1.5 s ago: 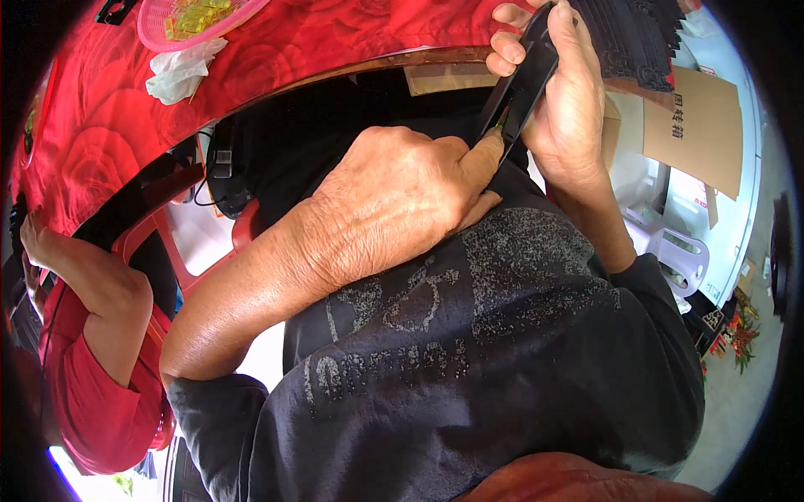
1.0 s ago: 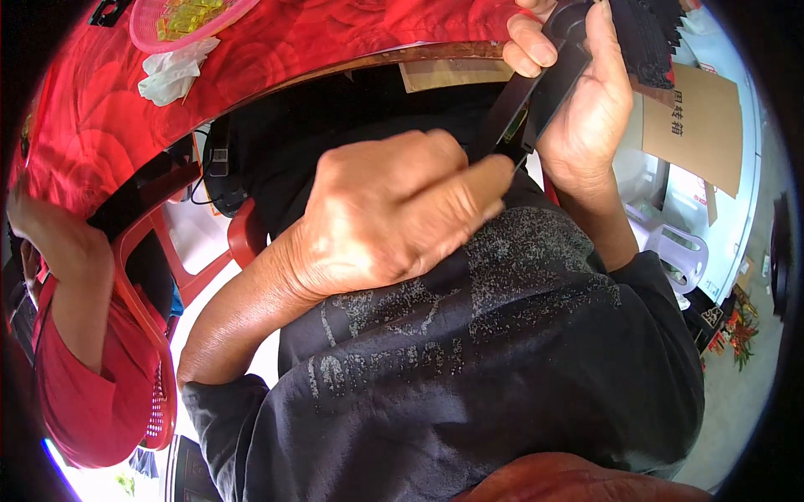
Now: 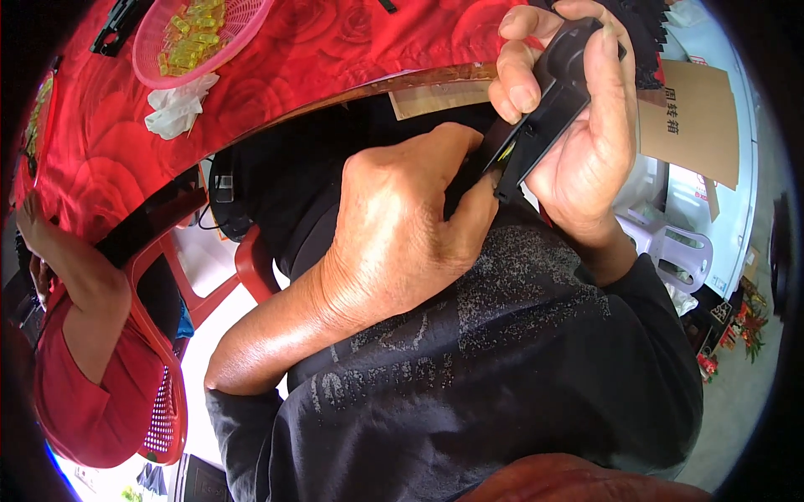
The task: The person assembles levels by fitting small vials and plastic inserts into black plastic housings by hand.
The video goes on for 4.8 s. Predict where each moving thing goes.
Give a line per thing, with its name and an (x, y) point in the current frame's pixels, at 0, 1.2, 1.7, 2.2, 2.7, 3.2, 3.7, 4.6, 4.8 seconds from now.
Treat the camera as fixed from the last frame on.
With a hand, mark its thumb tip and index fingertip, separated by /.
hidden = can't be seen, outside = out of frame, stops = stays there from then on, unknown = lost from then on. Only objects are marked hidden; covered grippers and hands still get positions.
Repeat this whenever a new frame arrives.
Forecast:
black plastic level housing: (540, 113) (514, 127) (514, 127) (503, 137) (486, 132) (472, 131) (469, 109) (447, 135) (448, 134)
small yellow vial: (505, 153) (487, 161) (488, 160) hidden hidden hidden hidden hidden hidden
left hand: (483, 184)/(464, 169) (486, 199)/(476, 153) (493, 179)/(494, 160) (463, 185)/(471, 161) (457, 188)/(461, 151) (437, 187)/(444, 113) (468, 245)/(469, 119) (427, 240)/(436, 179) (427, 236)/(435, 180)
right hand: (640, 56)/(631, 36) (584, 35)/(540, 17) (627, 57)/(609, 37) (616, 80)/(594, 63) (548, 34)/(506, 24) (521, 25)/(489, 21) outside/(476, 4) (480, 12)/(452, 19) (480, 15)/(451, 22)

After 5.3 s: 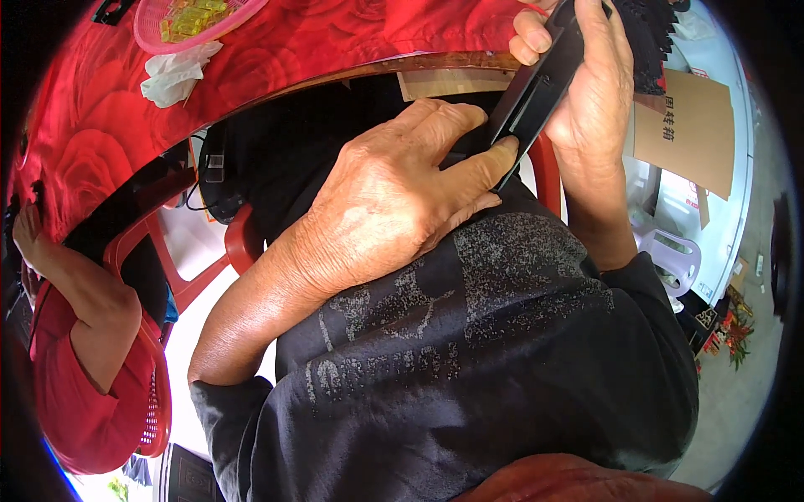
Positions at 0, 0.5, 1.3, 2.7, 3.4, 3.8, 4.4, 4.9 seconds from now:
black plastic level housing: (535, 98) (526, 60) (496, 13) (591, 28) (591, 43) (593, 42) (594, 56) (585, 56)
small black plastic insert: hidden hidden hidden (528, 78) (539, 80) (545, 71) (551, 79) hidden
left hand: (482, 204)/(511, 147) (473, 136)/(462, 63) unknown
right hand: outside (639, 21)/outside (514, 68)/(467, 43) unknown

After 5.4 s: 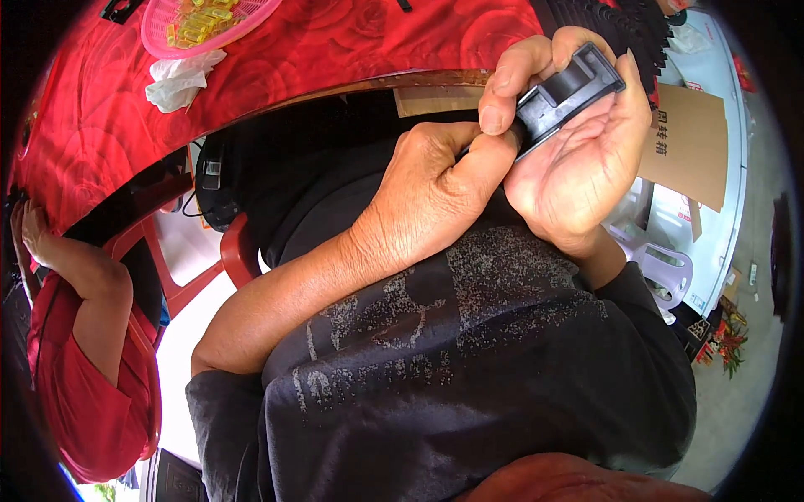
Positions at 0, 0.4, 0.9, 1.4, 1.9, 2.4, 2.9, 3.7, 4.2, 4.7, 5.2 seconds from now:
black plastic level housing: (554, 104) (538, 114) (540, 104) (552, 105) (555, 107) (556, 109) (551, 109) (536, 112) (538, 115) (550, 115) (549, 111)
small black plastic insert: hidden hidden (491, 138) (505, 128) (510, 127) (515, 133) (513, 132) (494, 138) (496, 139) (509, 136) (510, 134)
left hand: (502, 141)/(488, 180) (492, 150)/(478, 189) (484, 151)/(475, 151) (501, 141)/(492, 165) (505, 137)/(497, 177) (514, 140)/(503, 180) (497, 145)/(493, 177) (483, 151)/(483, 172) (487, 155)/(484, 176) (507, 150)/(487, 178) (491, 150)/(482, 175)
right hand: (637, 65)/(565, 77) (622, 67)/(543, 86) (635, 65)/(564, 57) (650, 70)/(575, 56) (646, 71)/(576, 64) (642, 68)/(573, 64) (638, 71)/(558, 70) (621, 66)/(558, 69) (626, 72)/(558, 72) (632, 76)/(564, 75) (630, 72)/(557, 74)

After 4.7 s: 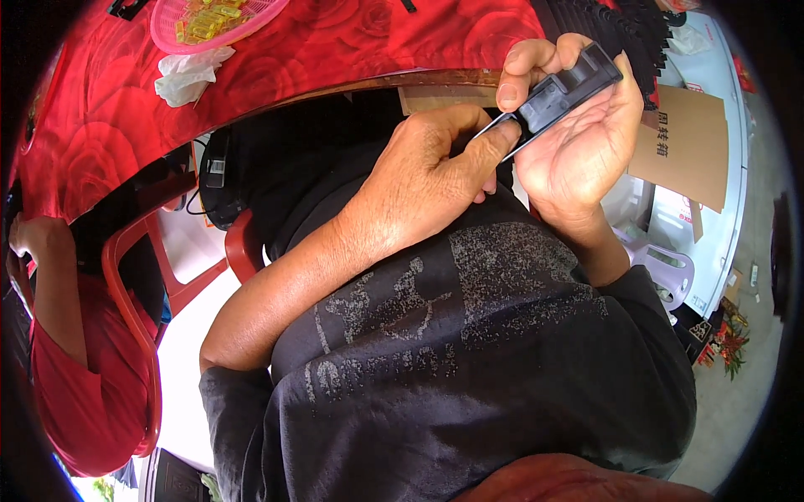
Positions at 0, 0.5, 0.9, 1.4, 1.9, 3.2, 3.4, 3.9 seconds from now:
black plastic level housing: (553, 100) (552, 96) (549, 96) (533, 103) (545, 99) (517, 108) (515, 109) (508, 109)
small black plastic insert: (515, 120) (517, 119) (505, 127) (491, 136) (512, 120) (475, 144) (468, 152) (465, 148)
left hand: (514, 133)/(495, 161) (499, 133)/(490, 158) (500, 134)/(495, 154) (480, 149)/(470, 165) (500, 133)/(473, 170) (466, 155)/(457, 170) (458, 159)/(459, 167) (454, 157)/(458, 169)
right hand: (627, 65)/(565, 63) (624, 60)/(559, 62) (620, 59)/(555, 62) (616, 59)/(557, 60) (615, 64)/(558, 63) (597, 57)/(543, 56) (597, 59)/(544, 58) (592, 57)/(537, 56)

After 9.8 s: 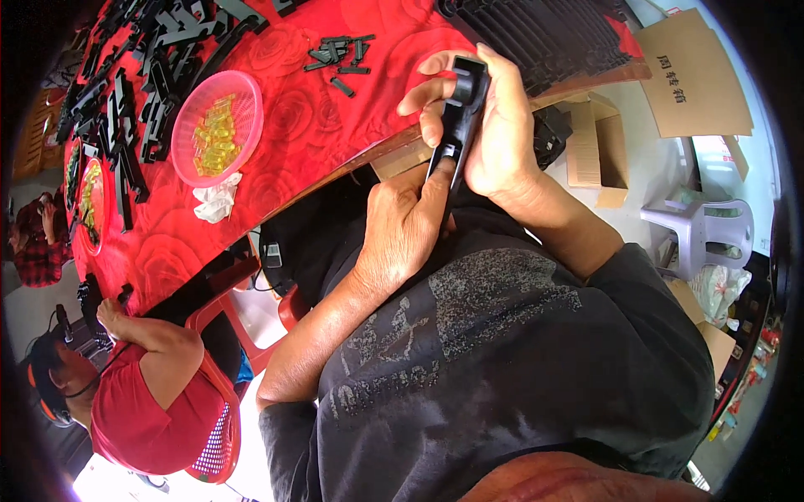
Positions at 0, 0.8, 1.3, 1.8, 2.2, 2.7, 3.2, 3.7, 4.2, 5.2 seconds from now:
black plastic level housing: (457, 125) (435, 127) (396, 145) (428, 115) (527, 38) (521, 32) (517, 28) (517, 28) hidden hidden
left hand: (443, 161)/(446, 205) (425, 179)/(423, 178) (407, 203)/(395, 186) (424, 221)/(395, 189) (407, 243)/(392, 225) (401, 247)/(389, 233) (400, 245)/(389, 233) (387, 246)/(377, 238) (119, 299)/(126, 294) (287, 291)/(284, 285)
right hand: (488, 45)/(422, 69) (422, 110)/(408, 122) (412, 119)/(394, 126) (421, 122)/(415, 115) (514, 31)/(531, 17) (513, 33)/(523, 13) (516, 31)/(523, 7) (496, 26)/(514, 4) (436, 37)/(449, 8) (377, 59)/(381, 37)

